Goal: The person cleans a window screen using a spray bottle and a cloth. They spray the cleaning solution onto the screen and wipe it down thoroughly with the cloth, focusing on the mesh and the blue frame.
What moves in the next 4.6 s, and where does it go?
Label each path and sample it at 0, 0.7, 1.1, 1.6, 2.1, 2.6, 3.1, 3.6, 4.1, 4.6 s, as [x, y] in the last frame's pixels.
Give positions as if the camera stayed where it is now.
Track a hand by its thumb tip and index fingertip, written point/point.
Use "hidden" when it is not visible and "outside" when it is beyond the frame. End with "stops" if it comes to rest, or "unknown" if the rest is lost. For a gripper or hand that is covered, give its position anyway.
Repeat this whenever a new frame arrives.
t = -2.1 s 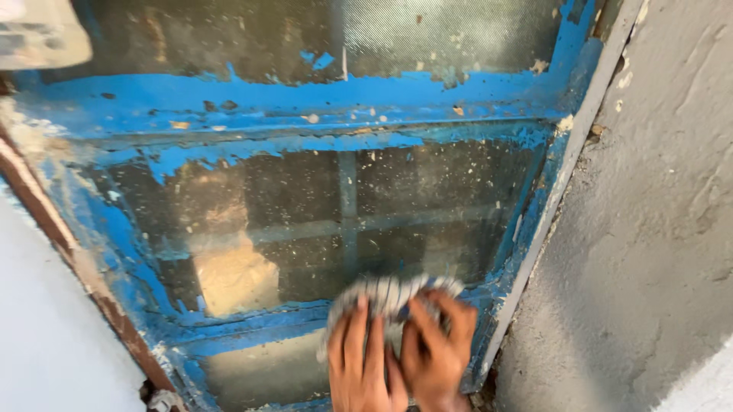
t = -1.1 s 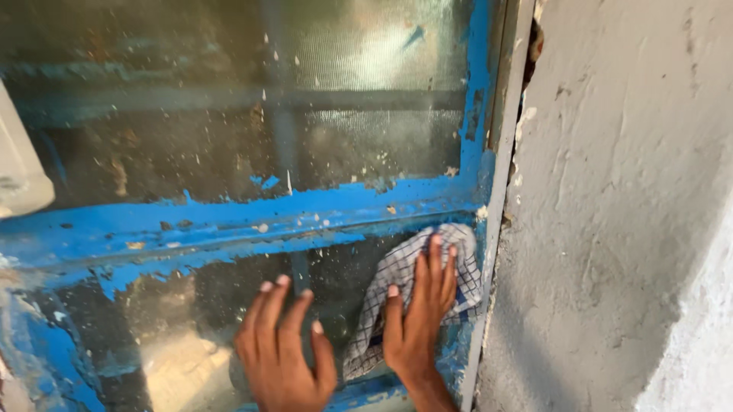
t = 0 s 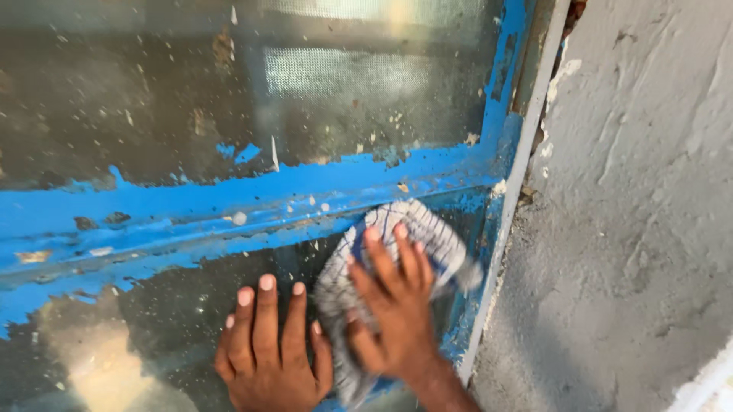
white and blue checked cloth: [387, 275] [376, 285] [379, 303] [418, 272] [434, 282] [429, 300] [422, 273] [406, 275] [397, 277] [391, 275]
left hand: [311, 321]/[294, 286] [305, 318]/[295, 275] [304, 313]/[296, 270] [309, 321]/[296, 287] [310, 324]/[295, 290] [311, 326]/[294, 292] [306, 325]/[293, 291] [311, 328]/[296, 291] [311, 327]/[298, 290] [305, 319]/[294, 281]
right hand: [356, 308]/[356, 253] [342, 315]/[332, 274] [346, 329]/[339, 290] [394, 294]/[398, 240] [416, 290]/[449, 234] [410, 301]/[439, 255] [395, 278]/[415, 231] [387, 280]/[399, 241] [378, 279]/[388, 235] [353, 291]/[365, 242]

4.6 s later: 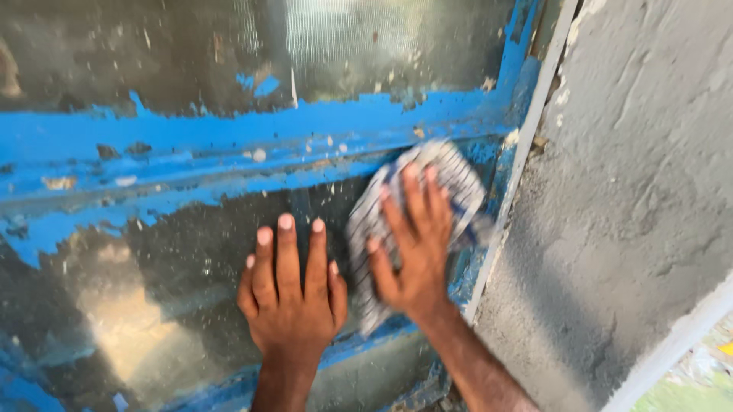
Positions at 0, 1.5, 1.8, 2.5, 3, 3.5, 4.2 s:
white and blue checked cloth: [412, 217] [436, 228] [433, 240] [422, 244] [403, 255] [324, 284] [307, 306]
left hand: [327, 261]/[316, 224] [331, 260]/[315, 219] [332, 260]/[316, 219] [339, 263]/[322, 224] [338, 270]/[319, 228] [309, 358]/[296, 327] [261, 354]/[269, 313]
right hand: [374, 234]/[387, 184] [411, 231]/[440, 187] [404, 241]/[426, 197] [394, 245]/[424, 204] [363, 270]/[385, 221] [324, 318]/[303, 268] [322, 355]/[304, 311]

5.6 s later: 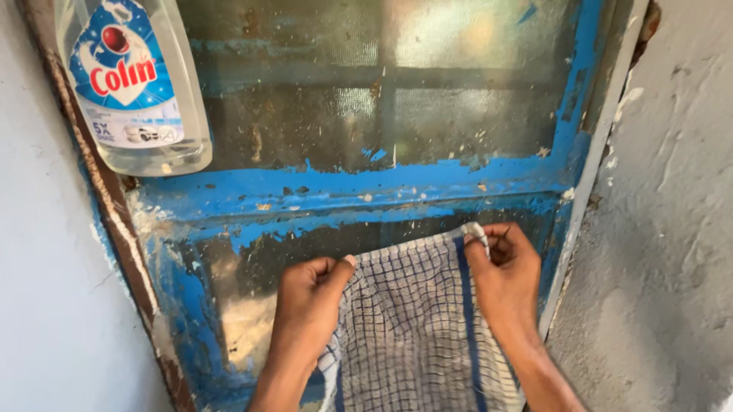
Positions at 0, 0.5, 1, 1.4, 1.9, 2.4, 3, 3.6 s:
white and blue checked cloth: [410, 326] [376, 322] [392, 345] [389, 334] [409, 333] [405, 321] [436, 334] [402, 325]
left hand: [351, 259]/[343, 294] [362, 265]/[379, 285] [382, 293]/[387, 280] [367, 267]/[365, 237] [369, 276]/[320, 209] [379, 289]/[335, 245] [386, 310]/[335, 257] [372, 293]/[355, 264]
right hand: [471, 237]/[475, 235] [379, 330]/[374, 306] [419, 289]/[416, 262] [436, 272]/[441, 259] [431, 244]/[439, 238] [451, 266]/[448, 217] [467, 278]/[460, 250] [454, 309]/[444, 259]

